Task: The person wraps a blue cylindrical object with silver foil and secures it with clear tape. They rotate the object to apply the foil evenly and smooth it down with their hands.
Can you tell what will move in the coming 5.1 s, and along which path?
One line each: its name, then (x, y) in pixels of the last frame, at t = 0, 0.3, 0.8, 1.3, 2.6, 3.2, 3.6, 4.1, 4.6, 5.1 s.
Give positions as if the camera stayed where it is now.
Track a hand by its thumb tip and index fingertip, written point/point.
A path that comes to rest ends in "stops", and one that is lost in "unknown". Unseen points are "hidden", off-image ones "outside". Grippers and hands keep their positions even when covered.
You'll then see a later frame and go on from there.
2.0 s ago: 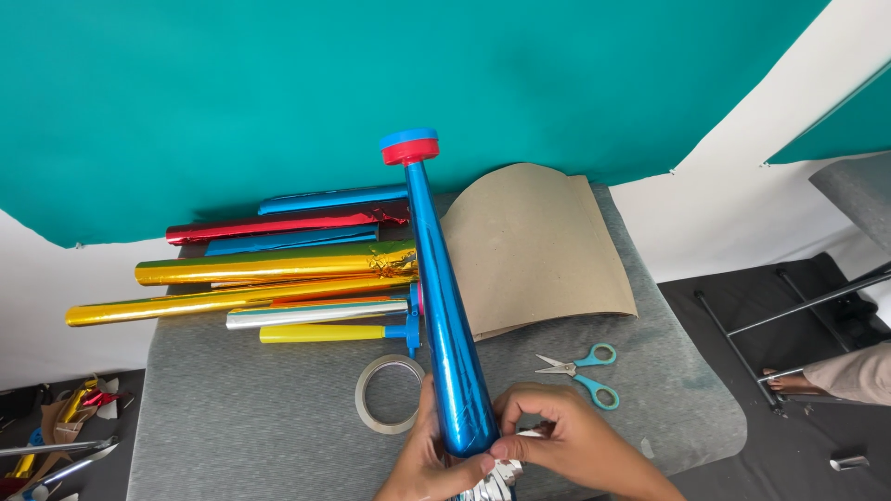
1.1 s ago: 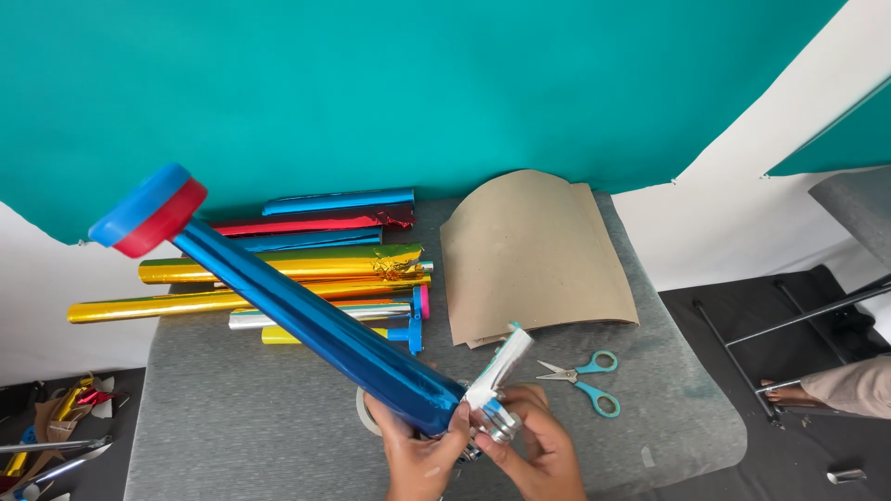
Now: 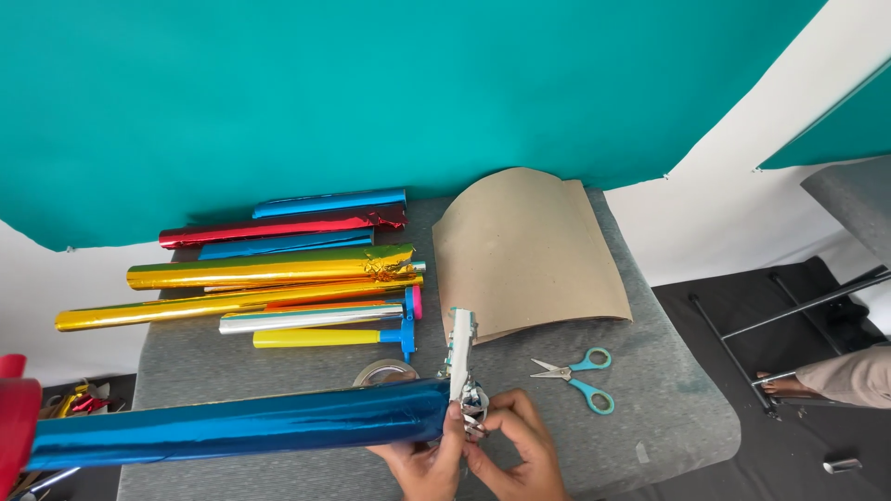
blue foil toy horn with red and blue cap: (237, 427) (242, 400) (257, 359) (271, 339) (291, 335) (324, 318) (280, 347) (295, 338) (285, 316) (306, 309)
fringed silver foil strip: (465, 390) (465, 391) (457, 388) (453, 392) (455, 393) (467, 406) (463, 408) stops
left hand: (459, 408)/(373, 396) (459, 406)/(362, 393) (442, 393)/(355, 374) (429, 385)/(355, 368) (431, 383)/(366, 365) (444, 394)/(385, 359) (451, 412)/(383, 381) (455, 412)/(394, 377) (440, 390)/(367, 352) (440, 394)/(380, 350)
right hand: (466, 439)/(477, 438) (481, 438)/(490, 448) (469, 443)/(475, 422) (490, 428)/(495, 425) (475, 435)/(482, 432) (508, 420)/(504, 405) (482, 432)/(500, 433) (469, 441)/(473, 419) (485, 427)/(491, 428) (484, 432)/(478, 413)

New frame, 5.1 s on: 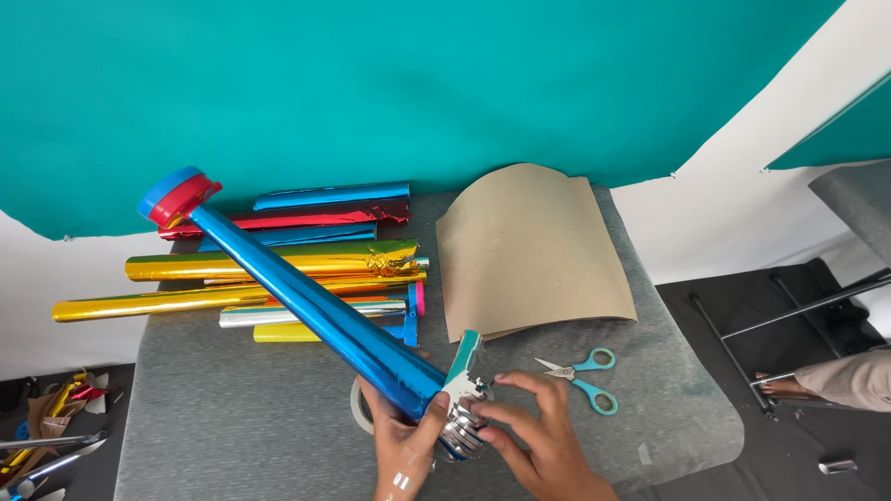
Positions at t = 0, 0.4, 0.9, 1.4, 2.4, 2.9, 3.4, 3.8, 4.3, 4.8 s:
blue foil toy horn with red and blue cap: (309, 303) (291, 311) (264, 331) (318, 308) (322, 312) (335, 313) (349, 312) (366, 311) (363, 307) (339, 310)
fringed silver foil strip: (464, 401) (466, 400) (462, 401) (462, 420) (466, 425) (465, 446) (468, 451) (476, 451) (487, 442) (477, 448)
left hand: (444, 392)/(384, 346) (446, 398)/(377, 354) (445, 399)/(365, 361) (439, 401)/(388, 353) (440, 411)/(394, 358) (439, 431)/(405, 354) (442, 434)/(414, 353) (455, 438)/(422, 357) (465, 434)/(424, 364) (450, 429)/(405, 355)
right hand: (488, 431)/(483, 412) (491, 434)/(486, 437) (493, 436)/(496, 432) (514, 420)/(513, 402) (497, 450)/(501, 445) (502, 448)/(496, 445) (522, 442)/(520, 432) (495, 445)/(474, 400) (495, 426)/(504, 438) (500, 448)/(505, 479)

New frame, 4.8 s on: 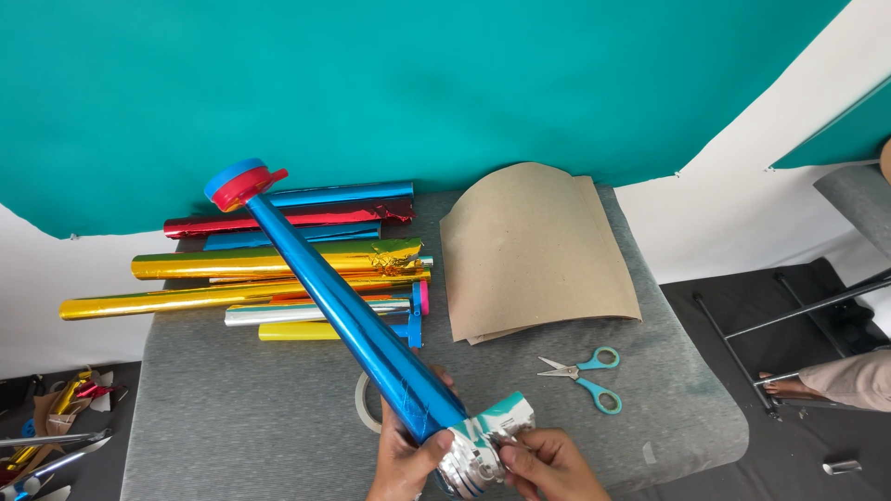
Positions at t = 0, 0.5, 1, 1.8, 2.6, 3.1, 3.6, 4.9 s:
blue foil toy horn with red and blue cap: (344, 309) (372, 305) (405, 315) (431, 304) (397, 297) (424, 297) (450, 296) (411, 314)
fringed silver foil strip: (480, 447) (487, 457) (498, 473) (504, 470) (502, 411) (496, 448) (491, 460) (477, 480)
left hand: (454, 428)/(409, 354) (468, 443)/(430, 361) (481, 472)/(461, 379) (493, 440)/(439, 371) (496, 402)/(438, 358) (458, 408)/(448, 358) (463, 420)/(457, 355) (458, 460)/(460, 371)
right hand: (503, 447)/(509, 478) (535, 414)/(510, 401) (498, 438)/(504, 437) (500, 409)/(495, 396) (488, 480)/(496, 478) (533, 445)/(537, 452) (495, 442)/(515, 433) (495, 452)/(477, 401)

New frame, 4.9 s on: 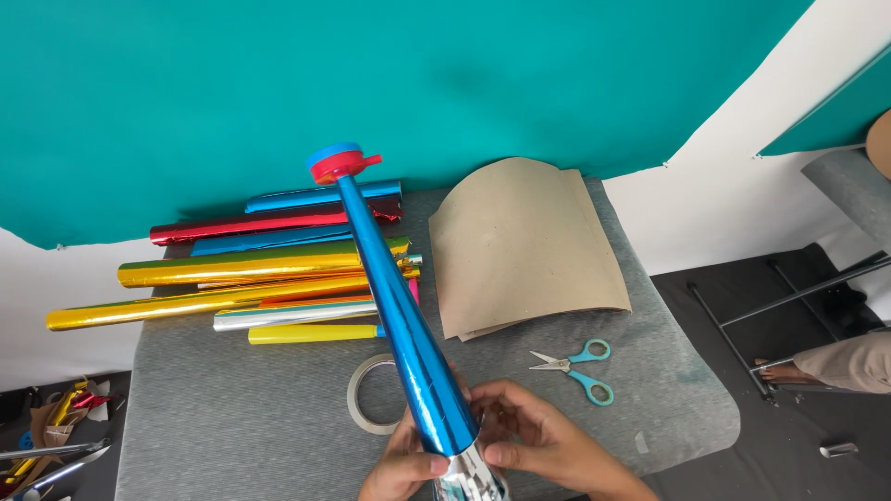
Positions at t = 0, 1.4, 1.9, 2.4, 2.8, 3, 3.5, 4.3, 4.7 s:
blue foil toy horn with red and blue cap: (400, 313) (355, 326) (347, 331) (357, 342) (323, 316) (319, 324) (339, 312) (283, 326) (267, 355)
fringed silver foil strip: (469, 476) (469, 477) (484, 452) (496, 472) (475, 430) (479, 423) (476, 426) (460, 393) (459, 380)
left hand: (449, 457)/(451, 368) (412, 433)/(422, 374) (477, 440)/(418, 375) (496, 467)/(432, 380) (473, 416)/(402, 365) (470, 409)/(397, 364) (467, 405)/(409, 364) (441, 376)/(369, 357) (438, 369)/(364, 364)
right hand: (486, 448)/(468, 398) (482, 468)/(490, 462) (483, 470)/(497, 475) (487, 448)/(505, 439) (480, 442)/(483, 411) (472, 450)/(487, 428) (501, 428)/(519, 436) (484, 428)/(497, 435) (443, 425)/(456, 414)

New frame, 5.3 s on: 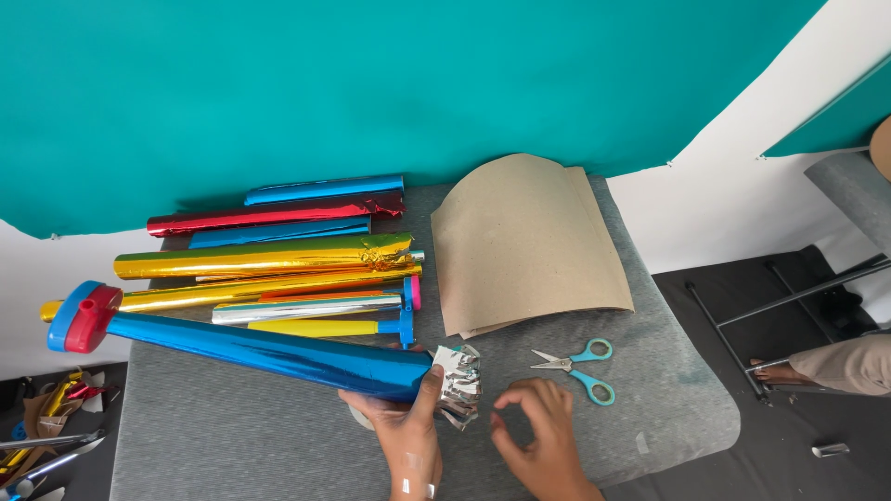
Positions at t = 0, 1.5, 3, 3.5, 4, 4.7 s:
blue foil toy horn with red and blue cap: (267, 352) (303, 348) (527, 249) (458, 229) (435, 236) (455, 258)
fringed silver foil strip: (458, 384) (482, 460) (473, 415) (439, 388) (465, 420) (477, 465)
left hand: (439, 367)/(348, 356) (479, 454)/(435, 383) (496, 403)/(475, 356) (474, 370)/(428, 343) (471, 398)/(445, 362) (485, 433)/(473, 384)
right hand: (493, 419)/(496, 412) (478, 425)/(481, 428) (499, 403)/(510, 363) (435, 457)/(451, 458) (517, 476)/(521, 483) (496, 434)/(503, 431)

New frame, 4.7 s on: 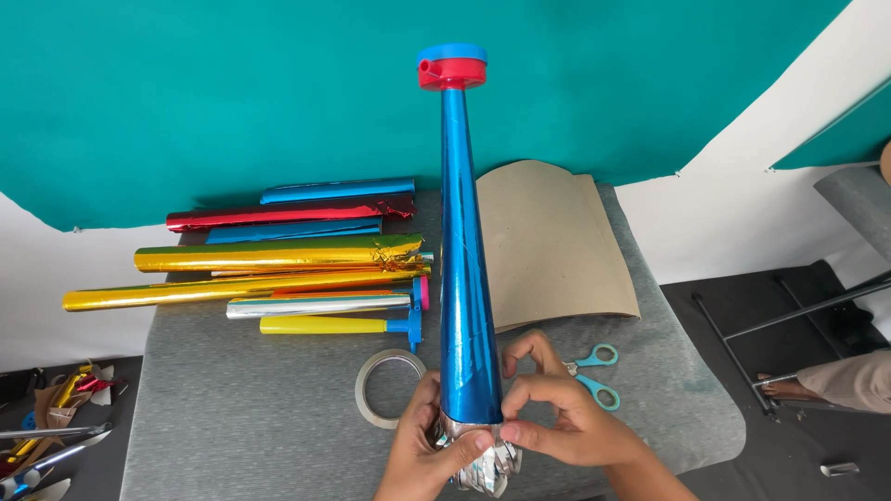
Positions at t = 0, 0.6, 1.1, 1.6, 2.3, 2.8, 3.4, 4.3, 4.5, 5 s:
blue foil toy horn with red and blue cap: (465, 257) (459, 255) (445, 254) (450, 253) (457, 253) (439, 253) (430, 253) (496, 273) (486, 273) (532, 252)
fringed silver foil strip: (482, 459) (482, 458) (478, 447) (479, 452) (479, 444) (478, 435) (481, 445) (466, 425) (479, 436) (498, 405)
left hand: (491, 428)/(480, 381) (488, 431)/(472, 387) (484, 425)/(463, 383) (488, 425)/(464, 386) (490, 417)/(467, 378) (487, 406)/(460, 376) (484, 422)/(463, 371) (452, 386)/(451, 344) (486, 399)/(486, 393) (465, 411)/(452, 361)
right hand: (501, 429)/(509, 427) (497, 428)/(504, 424) (507, 431)/(512, 431) (492, 429)/(501, 425) (497, 418)/(504, 421) (490, 399)/(503, 397) (492, 388)/(493, 370) (489, 377)/(473, 338) (494, 367)/(468, 341) (530, 343)/(492, 305)

